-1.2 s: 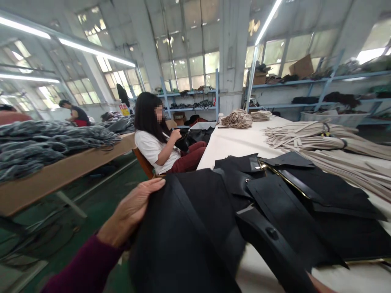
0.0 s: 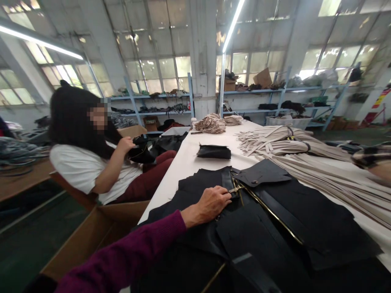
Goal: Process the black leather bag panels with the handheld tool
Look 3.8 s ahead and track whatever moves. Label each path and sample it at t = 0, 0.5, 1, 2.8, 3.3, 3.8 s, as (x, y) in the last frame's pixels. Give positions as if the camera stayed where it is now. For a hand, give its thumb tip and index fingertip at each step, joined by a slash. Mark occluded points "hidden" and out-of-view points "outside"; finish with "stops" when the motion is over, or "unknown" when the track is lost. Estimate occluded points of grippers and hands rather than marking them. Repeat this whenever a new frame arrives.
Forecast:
black leather bag panel: (186, 252) (186, 252) (186, 252) (187, 190) (179, 210) (175, 207)
left hand: (232, 204)/(233, 203) (212, 261)/outside outside unknown

